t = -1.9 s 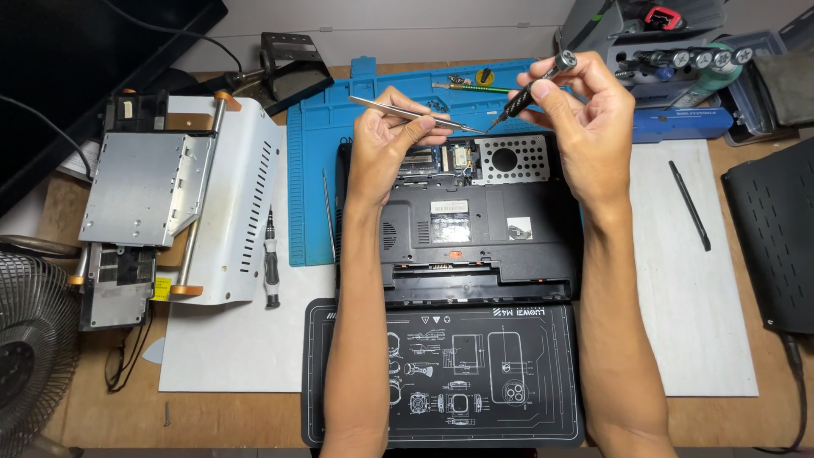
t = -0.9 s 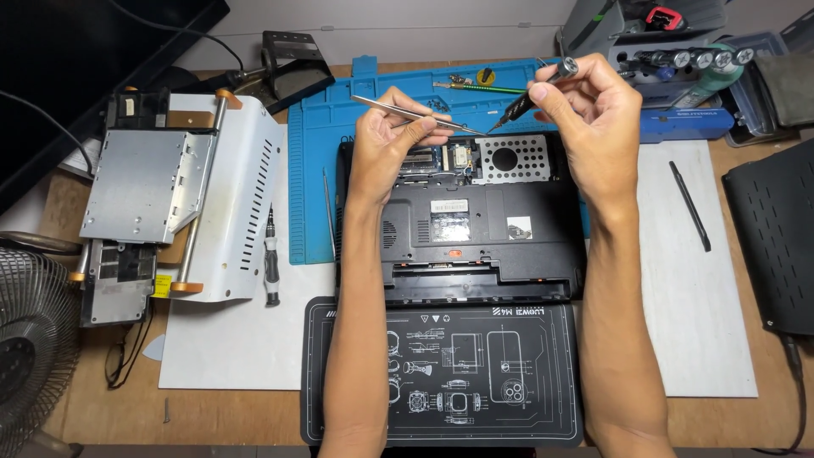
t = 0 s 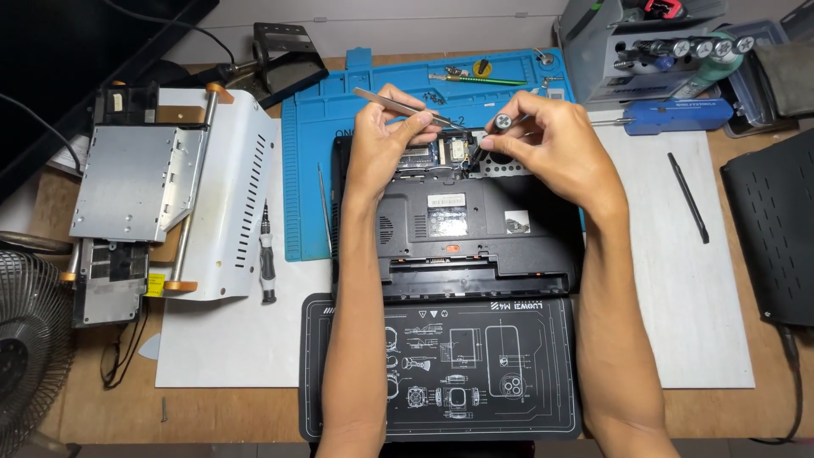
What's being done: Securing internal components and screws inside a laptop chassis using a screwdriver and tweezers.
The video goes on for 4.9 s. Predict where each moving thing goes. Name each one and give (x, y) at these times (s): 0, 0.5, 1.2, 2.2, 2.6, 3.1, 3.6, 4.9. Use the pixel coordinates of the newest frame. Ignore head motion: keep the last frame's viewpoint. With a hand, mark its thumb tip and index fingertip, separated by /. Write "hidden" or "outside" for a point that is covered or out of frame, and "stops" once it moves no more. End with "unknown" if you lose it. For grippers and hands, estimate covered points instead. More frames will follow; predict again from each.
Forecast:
black precision screwdriver with silver cap: (491, 139) (486, 145) (493, 149) (481, 147) (484, 145) (483, 149) (522, 111) (536, 100)
left hand: (432, 112)/(422, 110) (432, 112)/(424, 112) (431, 113)/(427, 108) (427, 111)/(423, 106) (427, 111)/(422, 107) (423, 110)/(419, 106) (423, 110)/(415, 106) (415, 104)/(407, 102)
right hand: (480, 145)/(501, 140) (479, 150)/(499, 144) (485, 154)/(504, 146) (476, 156)/(478, 140) (481, 152)/(487, 137) (478, 162)/(482, 141) (499, 113)/(514, 90) (538, 72)/(553, 82)

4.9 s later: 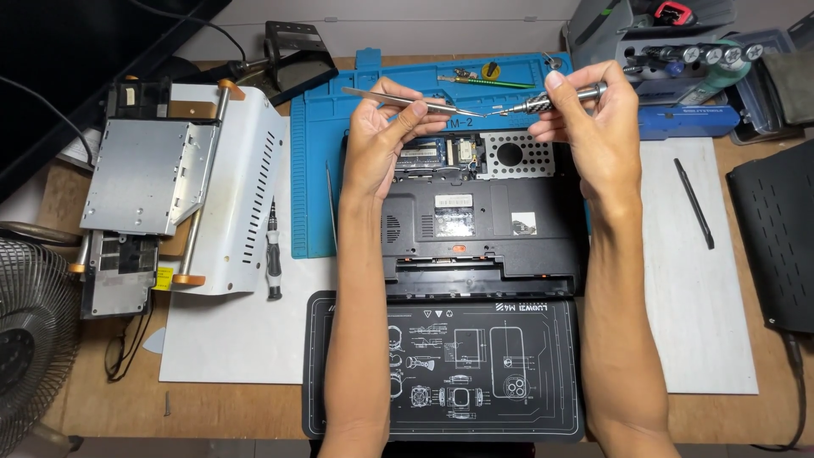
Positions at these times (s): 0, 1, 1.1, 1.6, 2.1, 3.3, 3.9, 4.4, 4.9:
silver metal tweezers: (412, 103) (402, 96) (400, 95) (405, 93) (405, 91) (391, 91) (421, 98) stops
black precision screwdriver with silver cap: (547, 102) (541, 103) (533, 108) (520, 114) (521, 116) (519, 123) (508, 140) (504, 143) (503, 146)
left hand: (427, 104)/(419, 101) (413, 95)/(413, 91) (411, 93)/(411, 92) (416, 92)/(419, 93) (417, 93)/(420, 94) (406, 88)/(408, 90) (437, 99)/(438, 97) stops
right hand: (550, 74)/(564, 85) (527, 99)/(548, 81) (520, 105)/(537, 85) (505, 114)/(520, 97) (504, 116)/(521, 100) (502, 126)/(518, 111) (498, 150)/(506, 138) (503, 150)/(501, 143) (503, 154)/(501, 145)

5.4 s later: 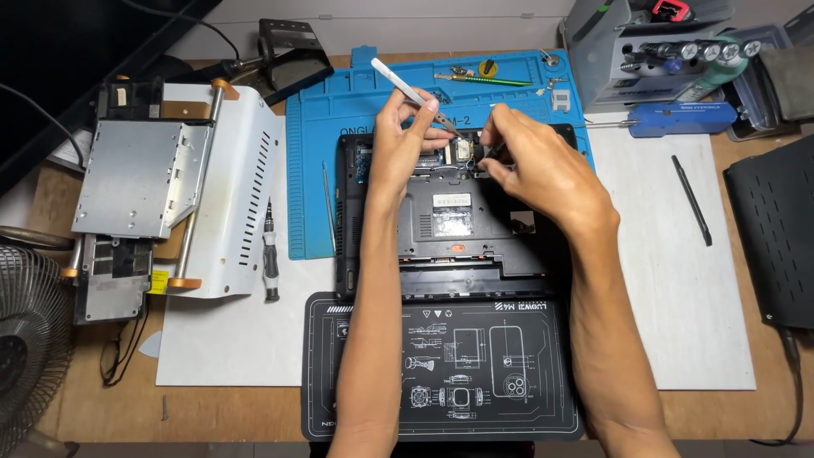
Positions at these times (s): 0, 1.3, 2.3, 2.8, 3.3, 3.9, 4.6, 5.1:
silver metal tweezers: (417, 99) (413, 100) (415, 102) (414, 101) (410, 101) (406, 100) (387, 95) (390, 97)
left hand: (434, 100)/(435, 98) (430, 101)/(433, 99) (431, 103)/(433, 97) (432, 102)/(432, 98) (427, 102)/(427, 98) (422, 102)/(422, 97) (411, 99)/(402, 89) (415, 104)/(407, 93)
right hand: (488, 165)/(495, 150) (485, 164)/(495, 143) (481, 162)/(485, 139) (483, 158)/(480, 140) (480, 173)/(482, 138) (486, 163)/(488, 133) (490, 164)/(488, 139) (483, 168)/(482, 136)

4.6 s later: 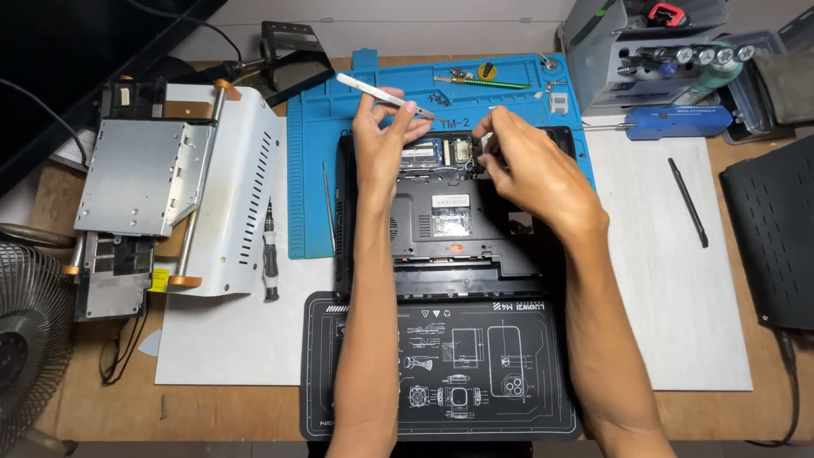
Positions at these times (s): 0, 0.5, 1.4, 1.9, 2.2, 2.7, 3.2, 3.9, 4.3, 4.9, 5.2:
silver metal tweezers: (387, 97) (390, 99) (383, 88) (402, 76) (405, 80) (397, 77) (390, 96) stops
black precision screwdriver with silver cap: (488, 149) (485, 149) (480, 148) (486, 146) (485, 146) (488, 143) (498, 145) (506, 120) stops
left hand: (410, 101)/(402, 92) (414, 105)/(406, 95) (397, 93)/(394, 83) (412, 81)/(411, 74) (415, 82)/(413, 79) (408, 82)/(407, 79) (398, 99)/(403, 94) (402, 98)/(402, 97) stops
right hand: (488, 165)/(486, 140) (481, 168)/(479, 137) (477, 167)/(480, 147) (496, 155)/(488, 147) (495, 156)/(488, 147) (496, 155)/(488, 143) (490, 166)/(495, 140) (492, 125)/(506, 106) (490, 126)/(505, 107) (486, 128)/(499, 107) (483, 131)/(495, 107)

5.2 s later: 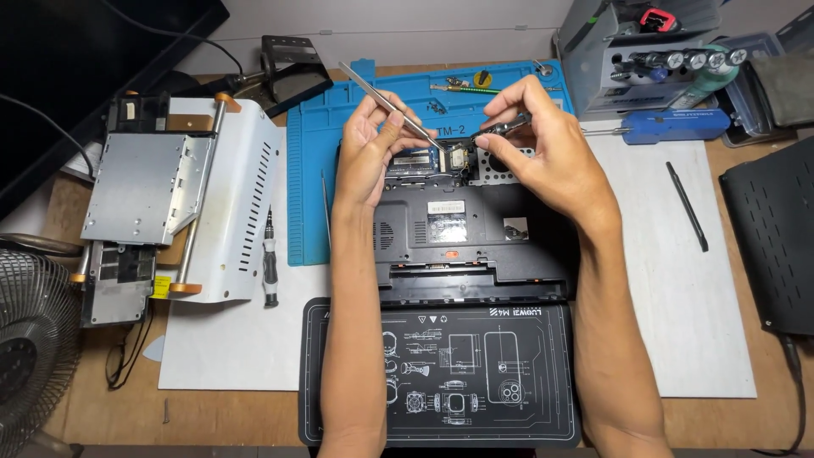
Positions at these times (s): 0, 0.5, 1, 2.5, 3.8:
silver metal tweezers: (390, 108) (386, 105) (381, 103) (389, 104) (313, 31)
black precision screwdriver with silver cap: (497, 130) (498, 128) (523, 100) (607, 105) (593, 107)
left hand: (403, 110)/(403, 106) (399, 108)/(399, 104) (396, 105)/(397, 103) (405, 108)/(406, 107) (326, 47)/outside
right hand: (481, 140)/(492, 116) (486, 132)/(500, 103) (516, 113)/(533, 55) (593, 113)/(616, 85) (581, 116)/(598, 83)

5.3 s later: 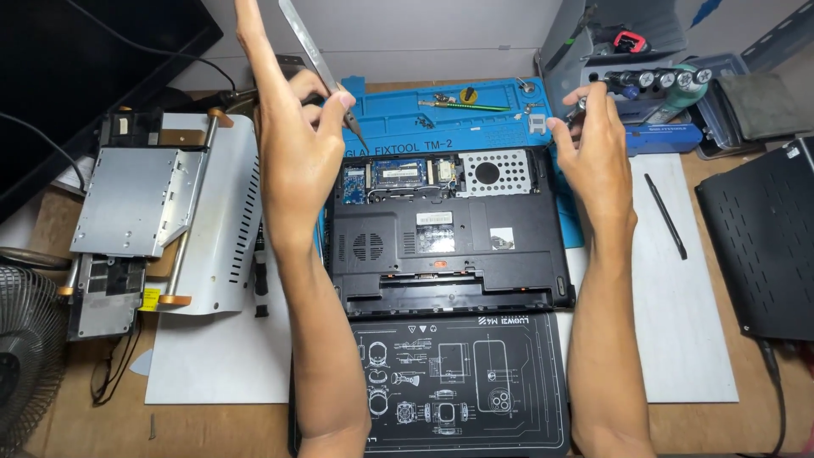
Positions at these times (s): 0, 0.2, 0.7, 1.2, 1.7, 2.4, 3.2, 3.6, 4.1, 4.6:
silver metal tweezers: (326, 74) (337, 81) (369, 102) (394, 105) (393, 105) (397, 110) (405, 109) (412, 107) (422, 109) (425, 116)
left hand: (333, 94)/outside (346, 94)/outside (376, 122)/(315, 18) (401, 121)/(346, 27) (401, 122)/(352, 29) (401, 125)/(361, 29) (413, 124)/(417, 111) (420, 125)/(424, 110) (427, 129)/(432, 115) (429, 133)/(435, 119)
right hand: (554, 120)/(569, 105) (564, 133)/(565, 102) (564, 124)/(572, 104) (550, 119)/(574, 101) (552, 125)/(573, 91) (563, 134)/(584, 95) (569, 135)/(598, 101) (553, 136)/(589, 112) (561, 133)/(594, 111) (569, 135)/(593, 102)

